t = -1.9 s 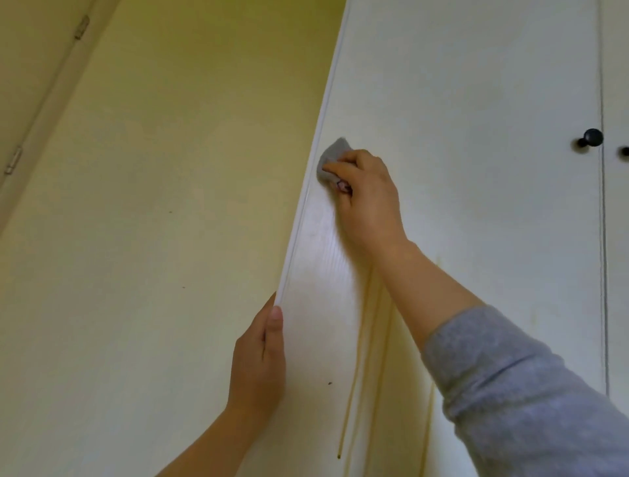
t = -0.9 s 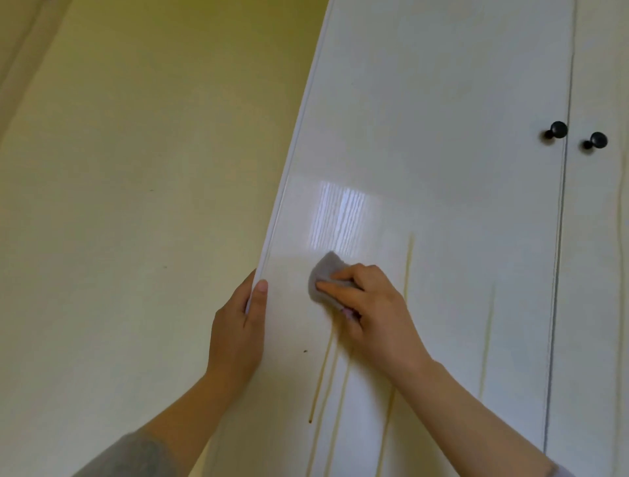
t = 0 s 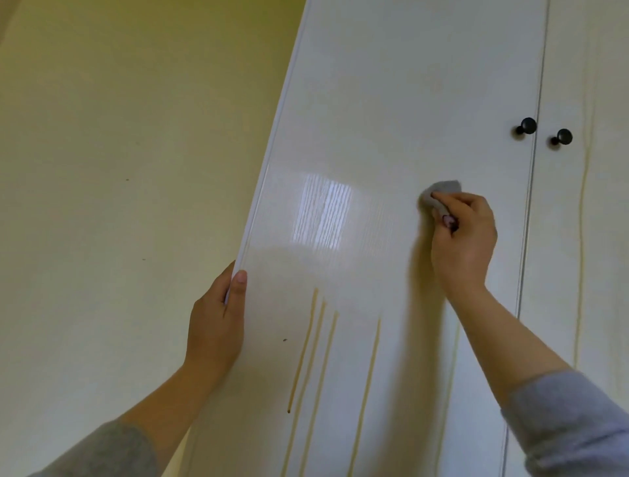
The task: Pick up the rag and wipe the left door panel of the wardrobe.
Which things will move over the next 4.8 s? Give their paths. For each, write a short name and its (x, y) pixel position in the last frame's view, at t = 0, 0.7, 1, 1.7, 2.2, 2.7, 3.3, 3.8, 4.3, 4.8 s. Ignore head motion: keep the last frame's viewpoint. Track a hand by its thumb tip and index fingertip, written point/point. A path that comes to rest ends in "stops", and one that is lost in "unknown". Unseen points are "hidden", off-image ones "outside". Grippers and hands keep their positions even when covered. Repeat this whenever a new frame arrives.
gray rag with purple edge: (440, 196) (492, 228) (434, 331) (445, 368) (298, 216) (241, 343) (273, 383) (358, 330) (350, 299) (368, 350)
left hand: (237, 274)/(245, 256) (236, 272)/(245, 260) (235, 272)/(245, 261) (238, 271)/(242, 261) (191, 315)/(232, 318) (165, 328)/(211, 355) (228, 326)/(240, 333) (243, 331)/(244, 347) (251, 344)/(229, 324) (250, 345)/(237, 322)
right hand: (446, 219)/(433, 194) (497, 250)/(484, 227) (450, 369)/(422, 334) (463, 409)/(439, 368) (309, 242)/(293, 219) (261, 374)/(233, 353) (281, 410)/(261, 390) (367, 362)/(351, 331) (364, 330)/(343, 301) (382, 390)/(362, 354)

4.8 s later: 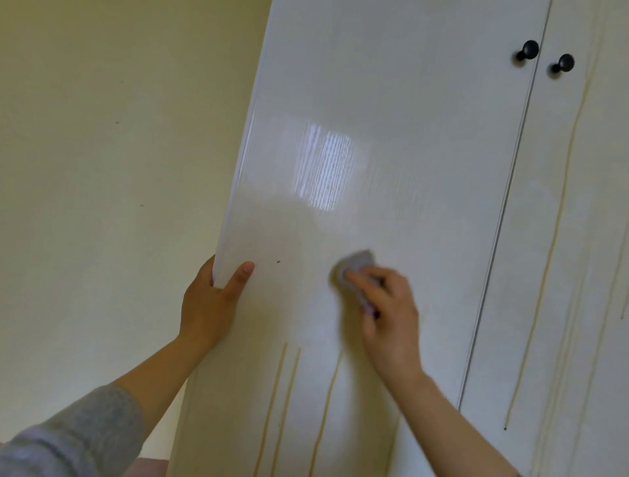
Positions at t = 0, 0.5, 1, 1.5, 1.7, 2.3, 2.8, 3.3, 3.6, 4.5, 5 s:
gray rag with purple edge: (354, 269) (339, 345) (420, 271) (477, 250) (465, 275) (408, 321) (282, 293) (205, 387) (278, 276) (315, 301) (353, 312)
left hand: (247, 262)/(234, 249) (246, 262)/(234, 249) (246, 264)/(233, 253) (245, 264)/(234, 255) (246, 264)/(232, 256) (243, 259)/(238, 261) (191, 323)/(226, 329) (160, 324)/(217, 327) (173, 321)/(218, 326) (204, 338)/(216, 328) (207, 337)/(215, 325)
right hand: (364, 301)/(348, 273) (346, 370)/(329, 346) (427, 306)/(413, 275) (478, 277)/(469, 256) (466, 309)/(458, 284) (410, 354)/(398, 326) (291, 328)/(274, 294) (206, 410)/(195, 396) (286, 313)/(273, 280) (319, 334)/(309, 302) (356, 346)/(345, 313)

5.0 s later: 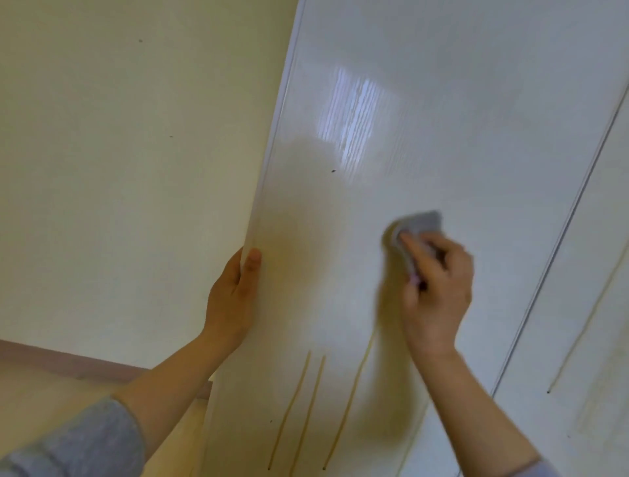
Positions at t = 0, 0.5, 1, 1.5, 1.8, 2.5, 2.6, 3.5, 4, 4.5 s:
gray rag with purple edge: (415, 231) (363, 326) (404, 332) (478, 286) (461, 341) (445, 367) (422, 351) (244, 322) (333, 284) (342, 338)
left hand: (253, 251)/(259, 243) (278, 259)/(256, 249) (276, 258)/(255, 251) (276, 260)/(254, 252) (277, 259)/(256, 253) (244, 272)/(250, 266) (231, 286)/(242, 291) (177, 348)/(225, 349) (215, 356)/(227, 336) (232, 367)/(238, 363)
right hand: (416, 267)/(405, 232) (374, 357)/(356, 330) (415, 368)/(394, 332) (484, 318)/(471, 295) (474, 378)/(455, 349) (452, 402)/(437, 372) (430, 383)/(414, 353) (248, 352)/(238, 323) (336, 314)/(327, 282) (344, 374)/(336, 338)

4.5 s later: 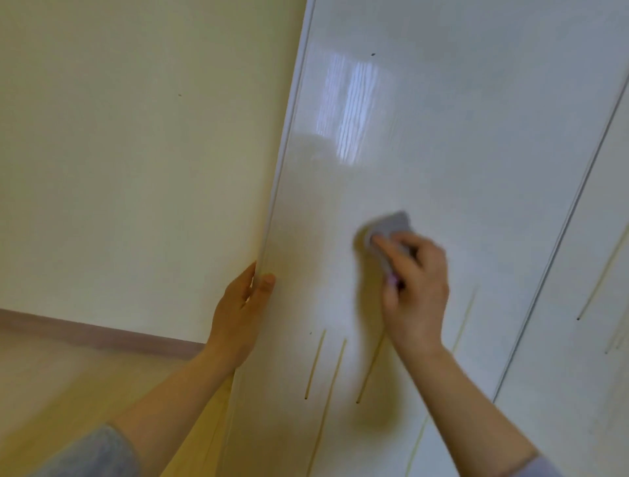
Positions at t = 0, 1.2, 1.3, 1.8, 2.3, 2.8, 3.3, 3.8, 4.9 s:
gray rag with purple edge: (387, 233) (404, 339) (449, 300) (424, 350) (490, 305) (377, 334) (265, 323) (337, 294) (316, 410)
left hand: (272, 276)/(280, 268) (332, 301)/(259, 264) (334, 301)/(259, 262) (328, 303)/(258, 262) (325, 309)/(255, 264) (239, 318)/(256, 313) (203, 317)/(244, 329) (251, 338)/(250, 326) (271, 355)/(268, 344)
right hand: (392, 267)/(381, 237) (424, 373)/(399, 340) (464, 340)/(443, 303) (440, 380)/(416, 356) (497, 338)/(486, 317) (387, 368)/(367, 340) (268, 353)/(257, 325) (337, 330)/(327, 295) (331, 429)/(312, 409)

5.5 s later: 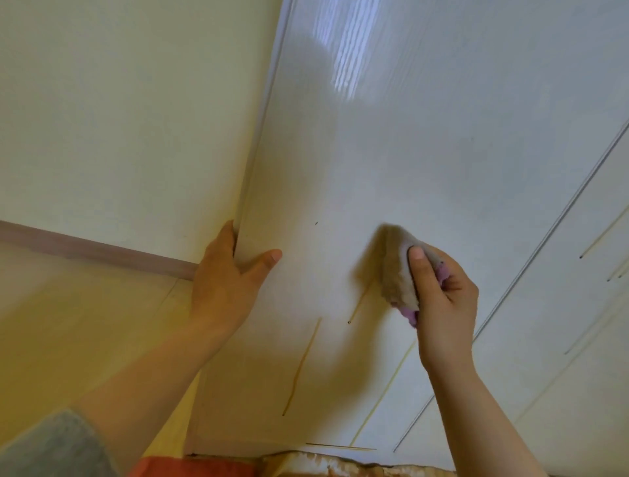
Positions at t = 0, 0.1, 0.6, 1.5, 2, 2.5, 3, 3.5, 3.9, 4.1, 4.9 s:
gray rag with purple edge: (401, 271) (396, 289) (378, 320) (364, 312) (367, 316) (372, 311) (372, 310) (369, 313) (378, 312) (379, 309) (409, 236)
left hand: (278, 248)/(256, 226) (277, 248)/(255, 227) (333, 262)/(319, 235) (353, 343)/(344, 260) (346, 293)/(345, 265) (351, 301)/(340, 299) (338, 289)/(332, 278) (341, 292)/(339, 268) (351, 301)/(355, 296) (354, 303)/(370, 302) (270, 250)/(234, 203)
right hand: (417, 253)/(406, 282) (413, 268)/(399, 294) (411, 285)/(373, 298) (401, 285)/(375, 290) (403, 291)/(375, 295) (416, 271)/(384, 276) (406, 289)/(377, 290) (397, 299)/(371, 292) (395, 296)/(371, 292) (386, 303)/(360, 286) (418, 259)/(411, 218)

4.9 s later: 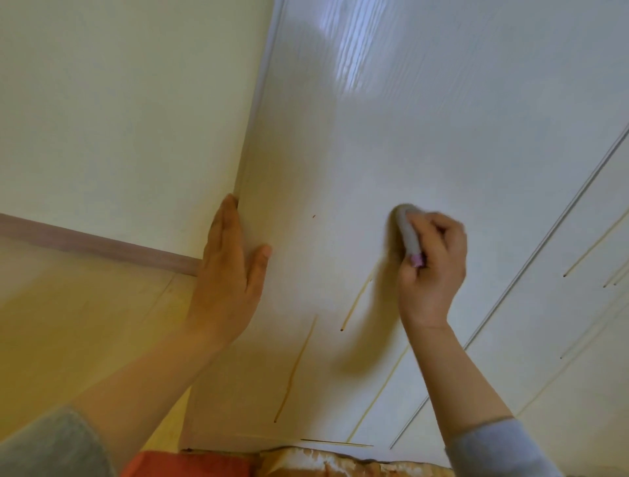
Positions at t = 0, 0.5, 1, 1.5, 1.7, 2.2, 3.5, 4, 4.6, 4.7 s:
gray rag with purple edge: (409, 230) (461, 219) (424, 319) (399, 344) (456, 327) (417, 353) (325, 281) (277, 284) (295, 311) (313, 291)
left hand: (266, 244)/(228, 194) (281, 261)/(223, 214) (303, 270)/(226, 219) (315, 282)/(248, 224) (315, 282)/(249, 224) (314, 283)/(249, 225) (208, 251)/(227, 234) (180, 270)/(206, 275) (208, 271)/(221, 271) (227, 285)/(230, 270)
right hand: (418, 254)/(411, 212) (471, 245)/(464, 202) (434, 339)/(418, 301) (414, 357)/(398, 330) (461, 348)/(452, 317) (429, 367)/(414, 350) (328, 288)/(318, 264) (279, 284)/(280, 261) (303, 308)/(296, 287) (319, 286)/(315, 270)

